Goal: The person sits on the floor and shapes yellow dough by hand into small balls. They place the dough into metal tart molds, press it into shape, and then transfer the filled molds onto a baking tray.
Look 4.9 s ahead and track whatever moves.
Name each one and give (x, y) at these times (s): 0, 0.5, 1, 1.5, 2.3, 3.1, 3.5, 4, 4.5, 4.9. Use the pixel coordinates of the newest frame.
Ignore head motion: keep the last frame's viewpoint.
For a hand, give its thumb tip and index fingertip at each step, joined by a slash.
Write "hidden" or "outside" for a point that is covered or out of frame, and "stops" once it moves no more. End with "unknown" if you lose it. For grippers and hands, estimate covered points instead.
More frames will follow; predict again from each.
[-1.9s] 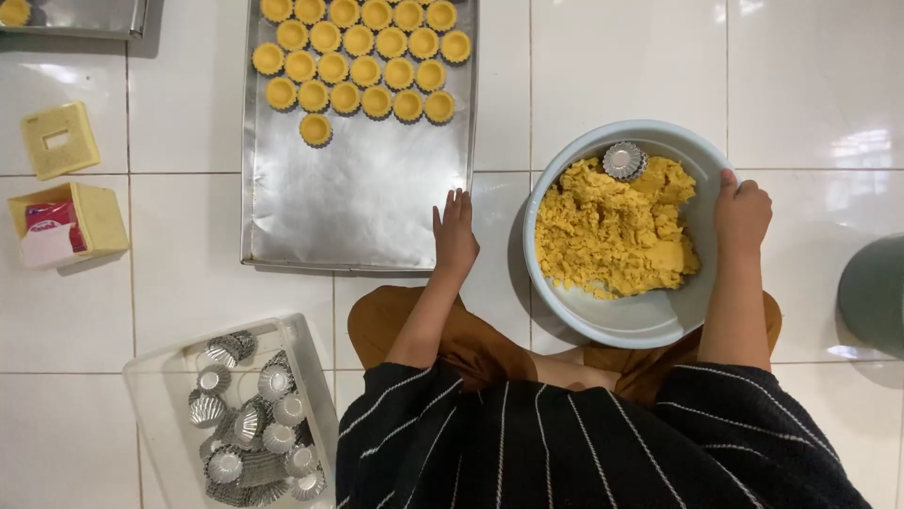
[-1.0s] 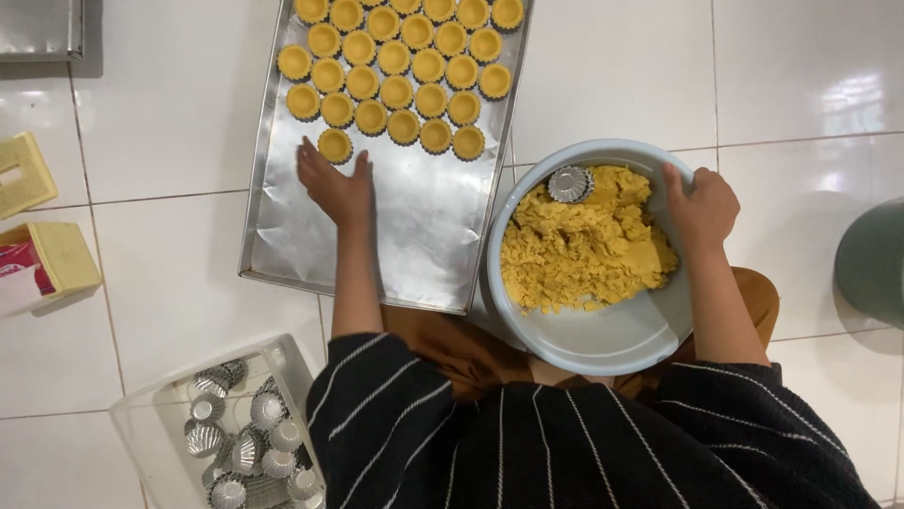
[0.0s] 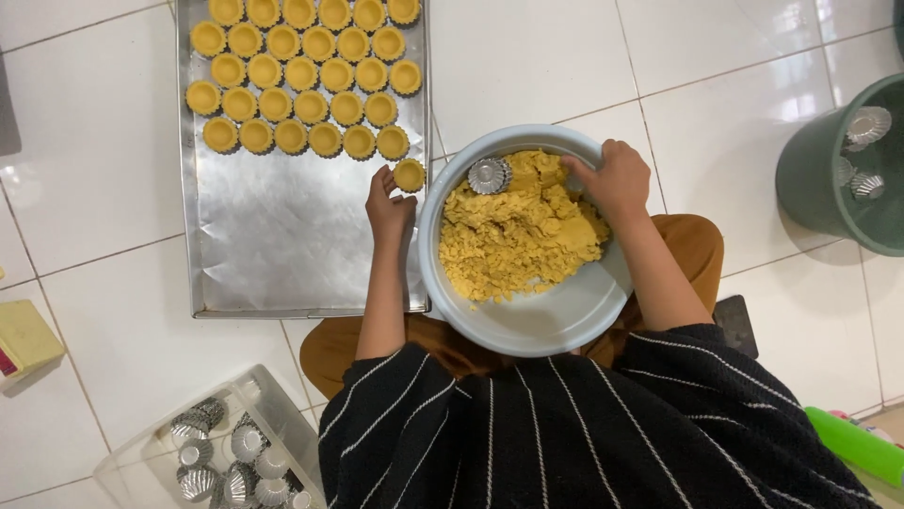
pale blue basin of dough: (527, 239) (521, 257) stops
fluted metal tart mold: (489, 175) (504, 196) (517, 213) (522, 318) (511, 300) (517, 300) (530, 311) (532, 328) (525, 338) (537, 349)
left hand: (413, 202)/(384, 168) (487, 196)/(502, 160) (477, 179)/(481, 179) (480, 276)/(463, 267) (463, 251)/(461, 243) (467, 245)/(464, 236) (465, 253)/(466, 247) (466, 270)/(465, 262) (457, 280)/(455, 276) (474, 271)/(478, 264)
right hand: (562, 160)/(602, 165) (583, 262)/(579, 221) (576, 280)/(578, 276) (536, 330)/(536, 322) (504, 311)/(505, 306) (512, 322)/(523, 324) (514, 322)/(514, 319) (537, 328)/(540, 328) (532, 328)/(548, 338) (533, 348)/(540, 343)

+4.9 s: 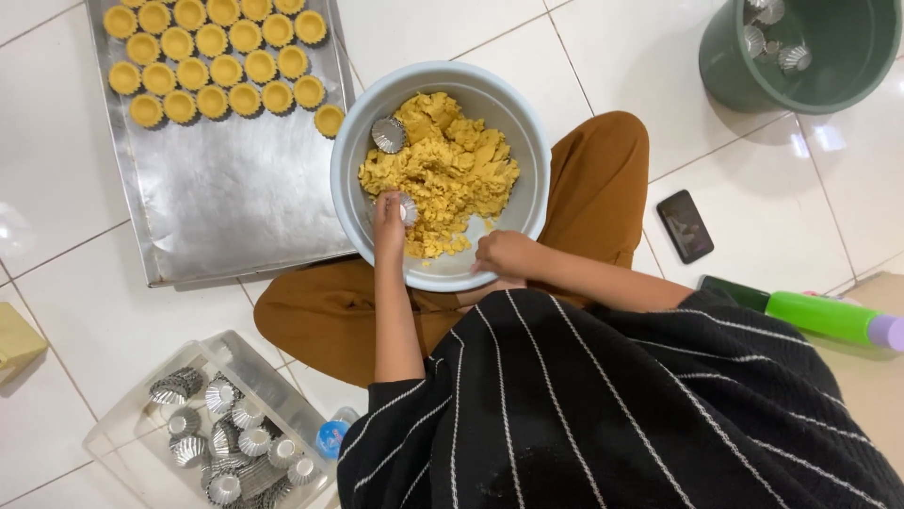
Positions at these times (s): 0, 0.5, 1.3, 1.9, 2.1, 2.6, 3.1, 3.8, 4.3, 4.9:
fluted metal tart mold: (404, 211) (419, 211) (443, 212) (446, 227) (453, 237) (425, 223) (435, 221) stops
left hand: (393, 194)/(401, 190) (416, 205)/(440, 199) (449, 203)/(443, 218) (437, 214)/(435, 221) (450, 226)/(442, 231) (423, 220)/(414, 226) (431, 219)/(421, 223) (439, 220)/(426, 224) (433, 220)/(419, 226) (446, 218)/(425, 222)
right hand: (478, 268)/(486, 264) (430, 250)/(408, 208) (450, 208)/(442, 198) (447, 224)/(445, 219) (456, 231)/(452, 225) (429, 226)/(425, 220) (440, 218)/(435, 211) (444, 222)/(435, 205) (439, 221)/(429, 189) (443, 218)/(432, 196)

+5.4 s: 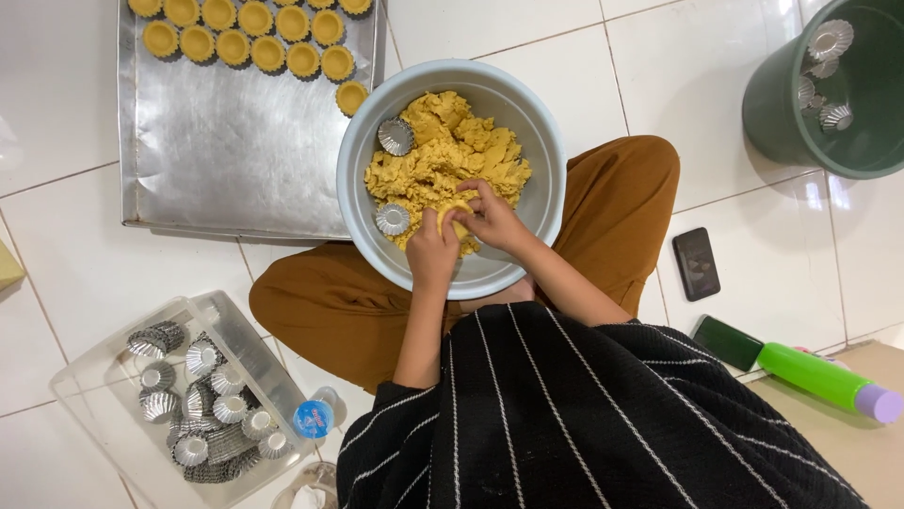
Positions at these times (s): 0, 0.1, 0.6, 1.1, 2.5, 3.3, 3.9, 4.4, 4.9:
fluted metal tart mold: (453, 219) (455, 219) (455, 220) (455, 220) (456, 221) (453, 221) (450, 221) (437, 233) (442, 228)
right hand: (457, 216)/(456, 192) (456, 219)/(456, 192) (459, 216)/(460, 198) (458, 215)/(459, 193) (463, 216)/(458, 188) (457, 218)/(455, 191) (454, 218)/(454, 189) (430, 238)/(424, 229) (462, 212)/(449, 169)

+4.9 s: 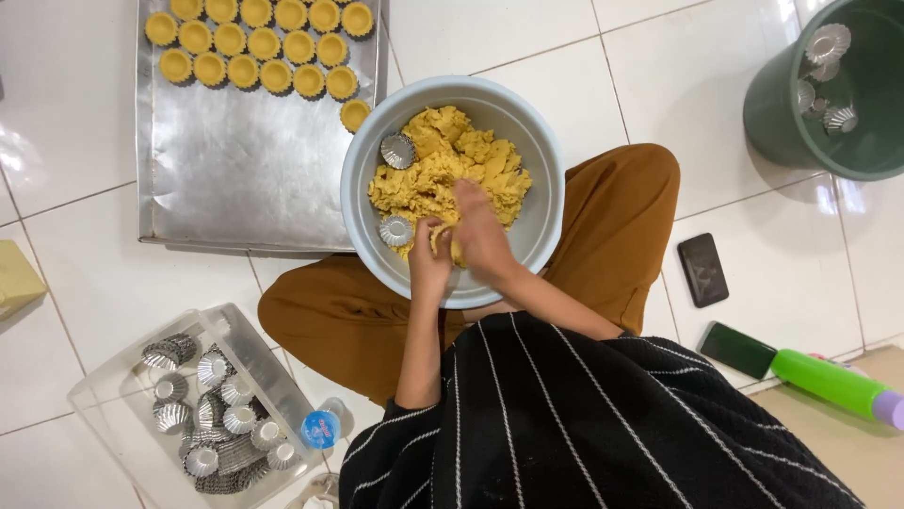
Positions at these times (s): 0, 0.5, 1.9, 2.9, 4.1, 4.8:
left hand: (447, 231)/(445, 218) (449, 232)/(443, 225) (451, 232)/(442, 213) (449, 235)/(436, 210) (433, 220)/(453, 224) (452, 208)/(467, 207)
right hand: (462, 224)/(449, 183) (461, 216)/(465, 201) (438, 239)/(429, 226) (437, 255)/(426, 254) (491, 207)/(445, 188) (443, 235)/(426, 210)

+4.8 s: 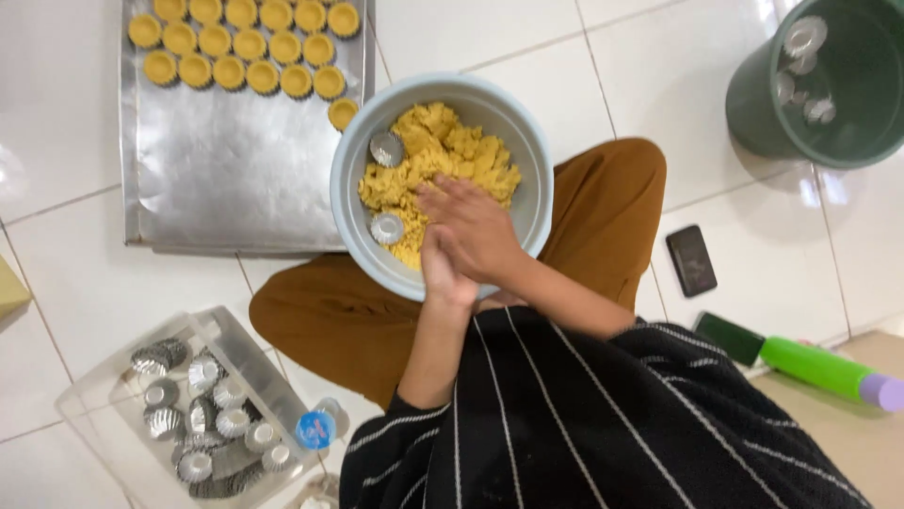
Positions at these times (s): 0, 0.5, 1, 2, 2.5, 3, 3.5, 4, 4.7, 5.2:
fluted metal tart mold: (448, 232) (449, 231) (442, 235) (326, 206) (274, 193) (311, 119) (299, 118) stops
left hand: (443, 203)/(457, 202) (426, 204)/(437, 208) (418, 210)/(434, 203) (398, 195)/(421, 182) (219, 179)/(254, 185) (278, 92)/(303, 104) (390, 208)/(390, 205) (393, 216)/(392, 213) (353, 210)/(376, 206) (364, 207)/(383, 209)
right hand: (434, 229)/(416, 205) (440, 208)/(429, 181) (423, 230)/(416, 188) (400, 246)/(395, 231) (426, 259)/(447, 230) (400, 262)/(460, 228) (421, 263)/(438, 257) (436, 270)/(441, 266) (469, 277)/(476, 270) (455, 269)/(475, 277)

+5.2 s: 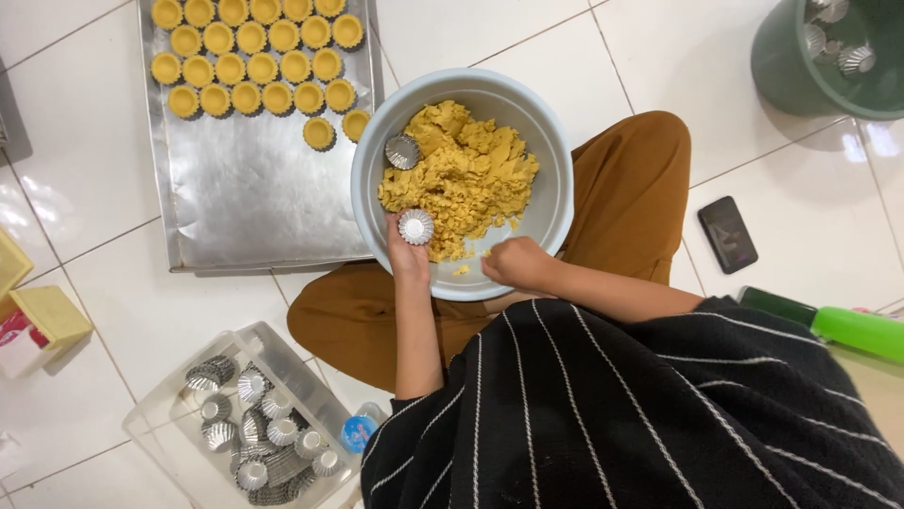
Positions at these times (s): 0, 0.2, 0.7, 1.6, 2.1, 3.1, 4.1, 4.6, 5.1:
fluted metal tart mold: (415, 226) (439, 224) (433, 221) (456, 218) (459, 224) (462, 228) (460, 236) stops
left hand: (386, 213)/(405, 212) (411, 212)/(430, 210) (387, 213)/(422, 212) (457, 216)/(443, 213) (461, 222)/(446, 223) (461, 225)/(444, 229) (455, 227)/(443, 230) (465, 228)/(444, 232) (466, 230)/(444, 232)
right hand: (482, 265)/(503, 271) (450, 202)/(443, 203) (457, 226)/(450, 203) (462, 213)/(456, 206) (462, 221)/(459, 216) (463, 224)/(456, 215) (459, 232)/(456, 185) (465, 229)/(455, 187) (466, 228)/(453, 187)

